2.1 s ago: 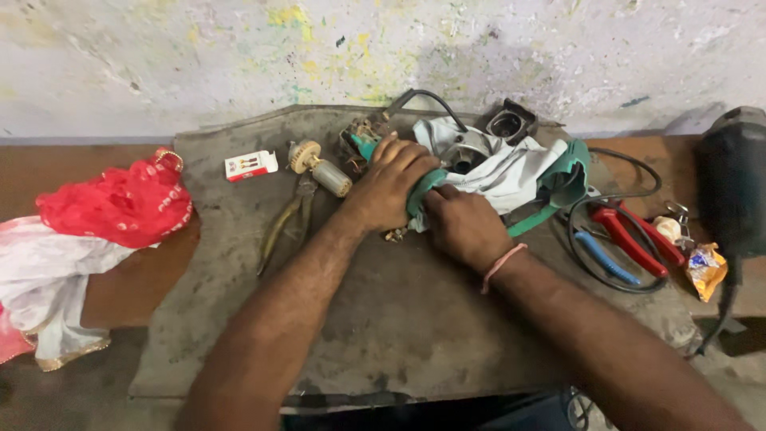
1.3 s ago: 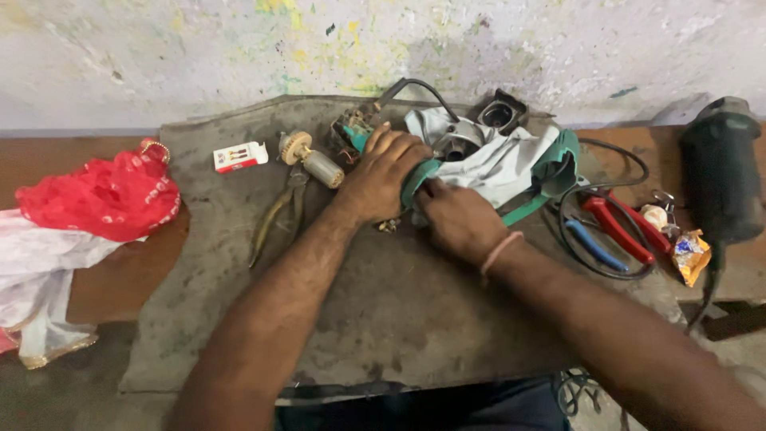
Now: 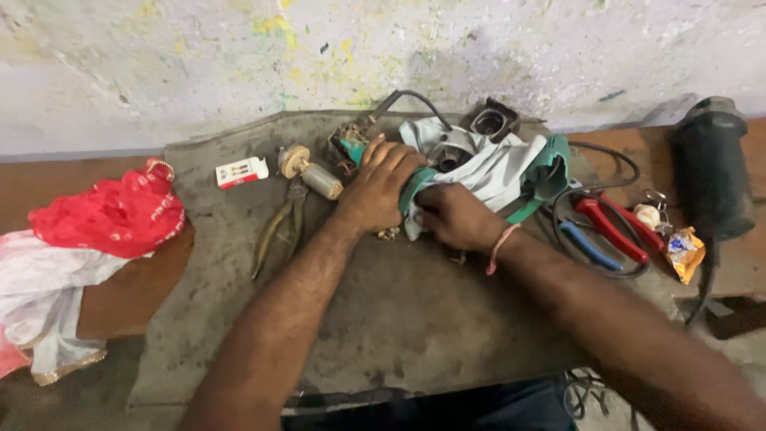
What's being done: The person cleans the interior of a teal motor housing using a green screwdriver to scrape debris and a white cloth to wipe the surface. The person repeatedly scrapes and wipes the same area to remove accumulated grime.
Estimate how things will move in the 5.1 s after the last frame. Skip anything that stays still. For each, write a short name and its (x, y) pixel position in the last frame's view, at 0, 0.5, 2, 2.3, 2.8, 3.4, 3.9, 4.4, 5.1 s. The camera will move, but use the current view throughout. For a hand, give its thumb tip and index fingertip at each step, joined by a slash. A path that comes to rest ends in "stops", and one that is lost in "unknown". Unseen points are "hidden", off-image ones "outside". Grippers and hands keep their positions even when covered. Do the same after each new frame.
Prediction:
right hand: (425, 217)/(426, 210) (427, 221)/(422, 211) (435, 227)/(418, 204) (444, 226)/(436, 221) (439, 229)/(424, 206) (439, 222)/(433, 213) (446, 230)/(442, 217) (439, 221)/(426, 207) (455, 225)/(445, 210)

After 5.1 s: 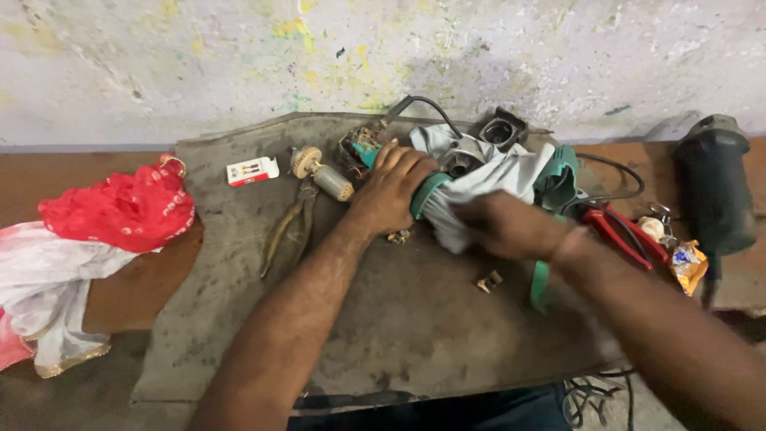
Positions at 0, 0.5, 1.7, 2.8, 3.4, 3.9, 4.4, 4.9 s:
teal motor housing: (421, 189) (417, 167) (417, 167) (421, 172) (411, 160) (413, 170) stops
white cloth: (488, 183) (534, 203) (516, 218) (468, 220) (460, 225) (470, 209) (464, 173) (459, 176)
green screwdriver: hidden (576, 239) (566, 245) hidden (433, 142) (449, 263) hidden hidden
left hand: (411, 201)/(435, 166) (429, 181)/(412, 134) (428, 183)/(409, 134) (427, 195)/(419, 139) (415, 190)/(412, 126) (420, 178)/(409, 135) (424, 185)/(417, 137) (417, 176)/(419, 139)
right hand: (467, 234)/(457, 219) (552, 237)/(555, 228) (545, 245)/(543, 227) (463, 252)/(483, 186) (407, 164)/(450, 151) (461, 269)/(455, 244) (443, 200)/(439, 183) (426, 207)/(455, 159)

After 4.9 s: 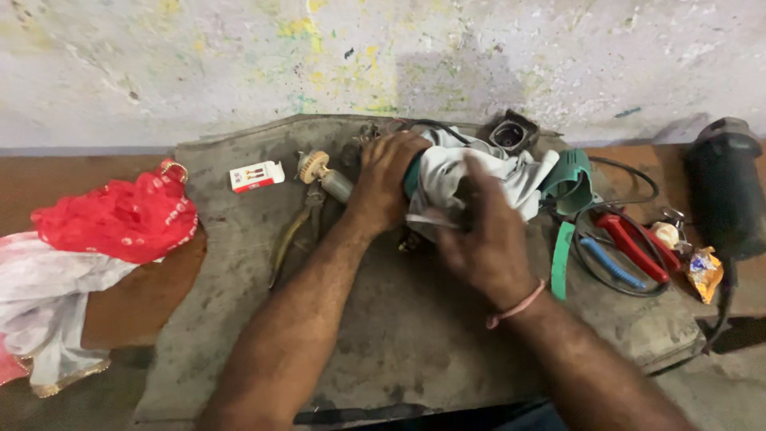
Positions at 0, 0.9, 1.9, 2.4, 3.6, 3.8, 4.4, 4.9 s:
teal motor housing: (412, 175) (421, 179) (424, 182) (433, 185) (431, 183) stops
white cloth: (469, 182) (475, 198) (495, 186) (491, 198) (506, 182) stops
green screwdriver: hidden (525, 268) (508, 257) (500, 252) hidden hidden hidden hidden
left hand: (421, 180)/(424, 142) (427, 189)/(432, 153) (419, 193)/(435, 156) (417, 205)/(442, 162) (432, 204)/(447, 164) (439, 193)/(445, 163) stops
right hand: (435, 215)/(465, 164) (489, 213)/(488, 219) (454, 217)/(444, 200) (491, 264)/(495, 243) (444, 221)/(441, 205) (461, 233)/(456, 210) (459, 225)/(454, 215) (434, 223)/(439, 195)

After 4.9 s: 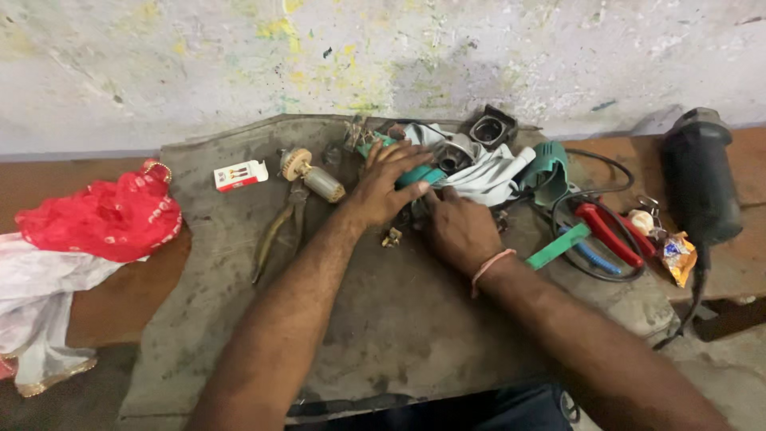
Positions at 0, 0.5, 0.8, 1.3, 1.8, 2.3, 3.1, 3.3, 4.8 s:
right hand: (421, 218)/(425, 191) (435, 218)/(437, 210) (436, 229)/(435, 212) (434, 228)/(431, 216) (435, 226)/(429, 212) (427, 223)/(430, 221) (432, 228)/(435, 228) (453, 235)/(447, 218) (446, 235)/(446, 228)

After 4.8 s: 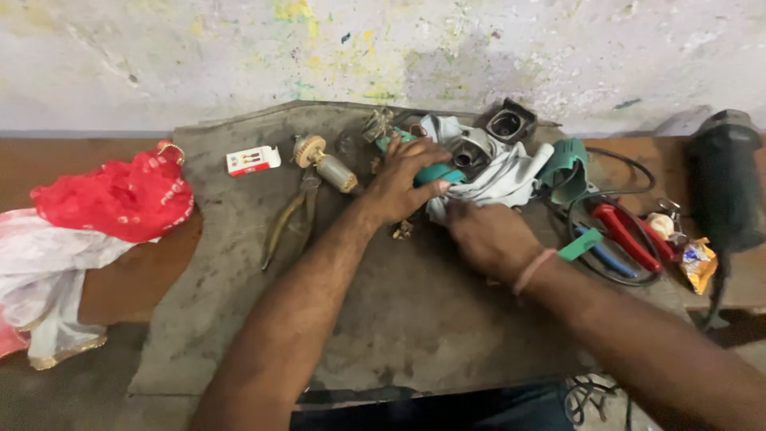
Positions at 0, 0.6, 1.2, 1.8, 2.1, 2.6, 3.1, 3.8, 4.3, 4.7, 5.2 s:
white cloth: (499, 182) (503, 180) (504, 175) (544, 215) (559, 207) (555, 210) (552, 208) (518, 189) (500, 175) (483, 202) (470, 250)
green screwdriver: hidden hidden hidden (639, 202) (631, 170) (620, 183) (621, 211) (614, 197) (614, 197) (614, 197) (622, 201)
left hand: (444, 188)/(446, 157) (446, 188)/(449, 157) (446, 188)/(449, 156) (424, 194)/(450, 155) (412, 205)/(456, 159) (431, 180)/(427, 138) (439, 180)/(428, 138) (428, 190)/(433, 146) (413, 186)/(433, 149) (416, 181)/(425, 142) (423, 189)/(428, 146)
right hand: (461, 232)/(461, 225) (444, 218)/(447, 219) (462, 230)/(463, 226) (611, 209)/(609, 189) (614, 186)/(624, 171) (612, 184)/(608, 159) (587, 245)/(603, 245) (548, 192)/(563, 184) (444, 218)/(440, 196) (480, 204)/(470, 184) (596, 217)/(627, 206)

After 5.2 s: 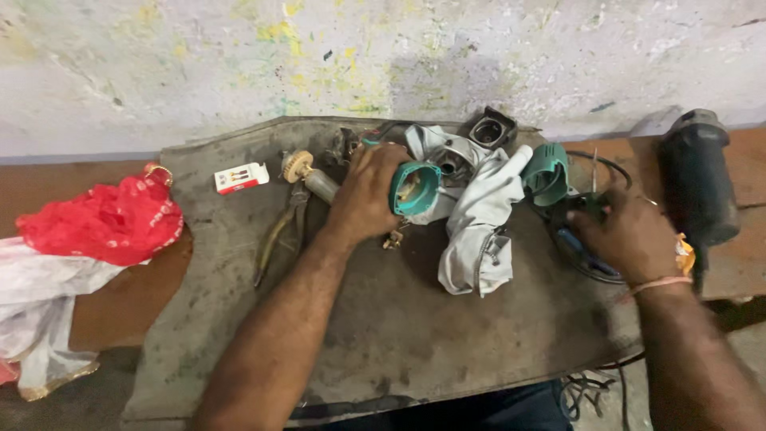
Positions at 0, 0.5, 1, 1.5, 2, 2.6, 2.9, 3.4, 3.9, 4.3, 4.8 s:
teal motor housing: (412, 188) (393, 187) (388, 181) (376, 175) (372, 179) (379, 180) (378, 180) (385, 176) stops
green screwdriver: (594, 201) (616, 219) (440, 213) (390, 146) (373, 154) (384, 153) (386, 155) (410, 164) (415, 168) (403, 160) (395, 178)
left hand: (403, 198)/(405, 156) (399, 198)/(387, 151) (396, 199)/(376, 147) (386, 187)/(362, 140) (385, 193)/(368, 145) (390, 192)/(374, 144) (388, 193)/(376, 145) (388, 194)/(374, 140) (386, 186)/(369, 140) (387, 184)/(368, 138) (385, 196)/(374, 143)
right hand: (574, 218)/(603, 205) (602, 229)/(626, 221) (435, 229)/(445, 207) (401, 182)/(419, 145) (397, 188)/(407, 158) (401, 177)/(415, 148) (399, 176)/(416, 147) (415, 168)/(443, 148) (404, 172)/(425, 153) (405, 172)/(427, 156) (406, 178)/(421, 162)

